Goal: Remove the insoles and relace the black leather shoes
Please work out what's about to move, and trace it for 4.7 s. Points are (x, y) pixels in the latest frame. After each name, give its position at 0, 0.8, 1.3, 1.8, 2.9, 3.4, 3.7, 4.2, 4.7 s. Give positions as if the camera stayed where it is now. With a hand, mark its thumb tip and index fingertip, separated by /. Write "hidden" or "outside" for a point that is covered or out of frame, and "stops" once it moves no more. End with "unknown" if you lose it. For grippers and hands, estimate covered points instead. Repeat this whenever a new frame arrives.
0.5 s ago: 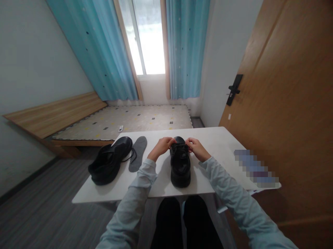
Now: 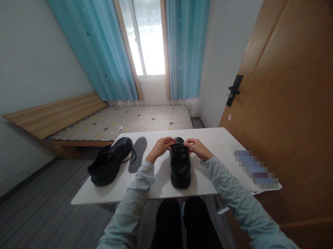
left hand: (175, 143)/(176, 143) (174, 142)/(172, 143) (176, 144)/(174, 145) (171, 142)/(170, 145) (172, 145)/(172, 148) (170, 145)/(168, 148) (172, 146)/(170, 149) (178, 147)/(179, 147) (178, 147)/(178, 149)
right hand: (183, 143)/(186, 146) (182, 142)/(184, 143) (179, 144)/(183, 145) (184, 141)/(187, 145) (186, 143)/(189, 147) (191, 146)/(192, 151) (189, 148)/(191, 151) (183, 152)/(183, 152) (182, 155)/(180, 158)

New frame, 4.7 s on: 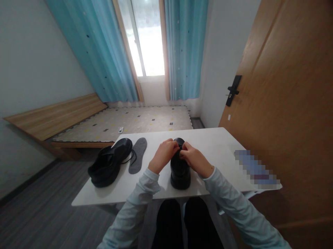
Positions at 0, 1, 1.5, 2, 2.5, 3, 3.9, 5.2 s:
black leather shoe: (180, 166) (186, 166) stops
black shoelace: (180, 150) (183, 150) (184, 151) (184, 150) (182, 149) (183, 150) (186, 153) (186, 157)
left hand: (177, 148)/(178, 150) (177, 149)/(178, 146) (179, 149)/(179, 147) (182, 148)/(180, 148) (175, 150)/(173, 152) (175, 151)/(173, 154) (180, 155)/(183, 155) (181, 162)/(184, 163)
right hand: (182, 155)/(180, 158) (186, 150)/(188, 146) (187, 147)/(184, 147) (187, 149)/(186, 151) (190, 150)/(191, 151) (189, 149)/(190, 149) (192, 156)/(190, 158) (192, 157)/(190, 158)

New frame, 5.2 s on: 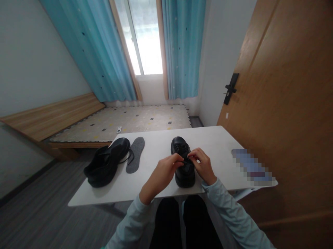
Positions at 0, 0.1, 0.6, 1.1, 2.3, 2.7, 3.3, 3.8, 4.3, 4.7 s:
black leather shoe: (184, 164) (183, 163) (184, 163) (183, 164) (180, 154) (183, 166) stops
black shoelace: (185, 156) (182, 153) (183, 152) (181, 153) (180, 148) (183, 148) (180, 148) (179, 152) (179, 151) (182, 150)
left hand: (179, 162)/(182, 163) (175, 153)/(177, 155) (175, 151)/(179, 146) (174, 151)/(178, 146) (198, 159)/(202, 160) (187, 137)/(189, 137) (178, 137)/(181, 137) (176, 146)/(177, 146) (175, 145)/(176, 143) (179, 146)/(180, 147)

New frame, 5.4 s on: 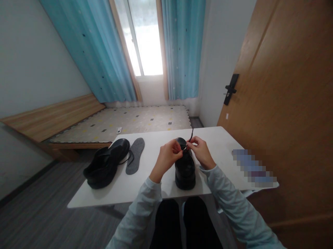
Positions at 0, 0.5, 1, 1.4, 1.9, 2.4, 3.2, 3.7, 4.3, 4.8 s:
black shoelace: (187, 146) (187, 147) (187, 148) (184, 149) (184, 152) (184, 152) (182, 149) stops
left hand: (181, 153)/(180, 151) (183, 150)/(184, 149) (183, 153)/(182, 152) (179, 150)/(179, 151) (175, 153)/(174, 155) (176, 153)/(176, 153) (179, 151)/(181, 151) (181, 150)/(182, 144) (181, 149)/(180, 148) (181, 146)/(181, 142)
right hand: (185, 143)/(189, 144) (187, 143)/(188, 145) (188, 145)/(189, 145) (192, 147)/(194, 147) (197, 149)/(198, 151) (193, 153)/(191, 153) (185, 148)/(181, 149) (182, 149)/(179, 152) (183, 147)/(184, 148) (184, 149)/(185, 149)

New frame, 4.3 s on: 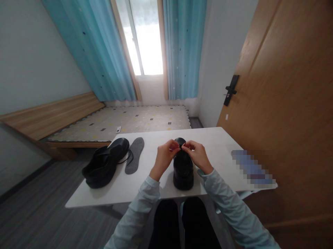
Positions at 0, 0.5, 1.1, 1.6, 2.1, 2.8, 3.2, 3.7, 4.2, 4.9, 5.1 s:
black leather shoe: (183, 166) (183, 165) (185, 166) (185, 166) (185, 165) (184, 166) (185, 165) (185, 166) (185, 166) (194, 157) (208, 144)
black shoelace: (181, 147) (182, 147) (184, 148) (185, 150) (186, 149) (185, 151) (186, 152) (186, 153) (185, 152) (210, 134) (210, 134)
left hand: (180, 150)/(179, 148) (180, 146)/(179, 142) (180, 148)/(183, 148) (182, 151)/(182, 151) (182, 150)/(184, 151) (182, 151)/(184, 149) (179, 150)/(180, 151) (179, 151)/(179, 152) (181, 157)/(180, 151) (173, 180)/(174, 179) (168, 195)/(172, 193)
right hand: (182, 147)/(183, 148) (183, 150)/(184, 149) (185, 149)/(186, 149) (186, 149)/(187, 149) (186, 150)/(186, 151) (186, 151)/(187, 153) (190, 153)/(191, 155) (192, 156)/(193, 157) (188, 157)/(188, 152) (202, 146)/(200, 148) (217, 135)/(214, 136)

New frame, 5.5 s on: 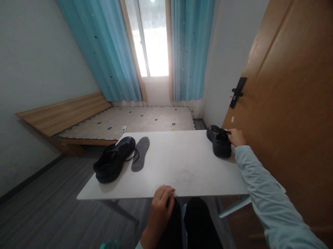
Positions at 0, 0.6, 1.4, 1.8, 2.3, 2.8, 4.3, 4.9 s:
black leather shoe: (114, 160) (115, 156) (125, 155) (153, 147) (178, 159) (179, 157) (180, 164) (174, 160)
gray insole: (140, 154) (140, 154) (140, 154) (140, 154) (140, 154) (140, 154) (142, 150) (185, 163)
left hand: (171, 195)/(176, 191) (122, 168)/(120, 162) (128, 161)/(128, 158) (159, 157)/(161, 156) (185, 171)/(188, 169) (193, 172)/(192, 166) (132, 156)/(128, 151) (185, 189)/(192, 182)
right hand: (229, 134)/(224, 132) (227, 135)/(224, 133) (211, 135)/(208, 133) (186, 149)/(184, 143) (184, 160)/(184, 145) (187, 157)/(185, 144) (186, 157)/(183, 147) (187, 155)/(192, 138)

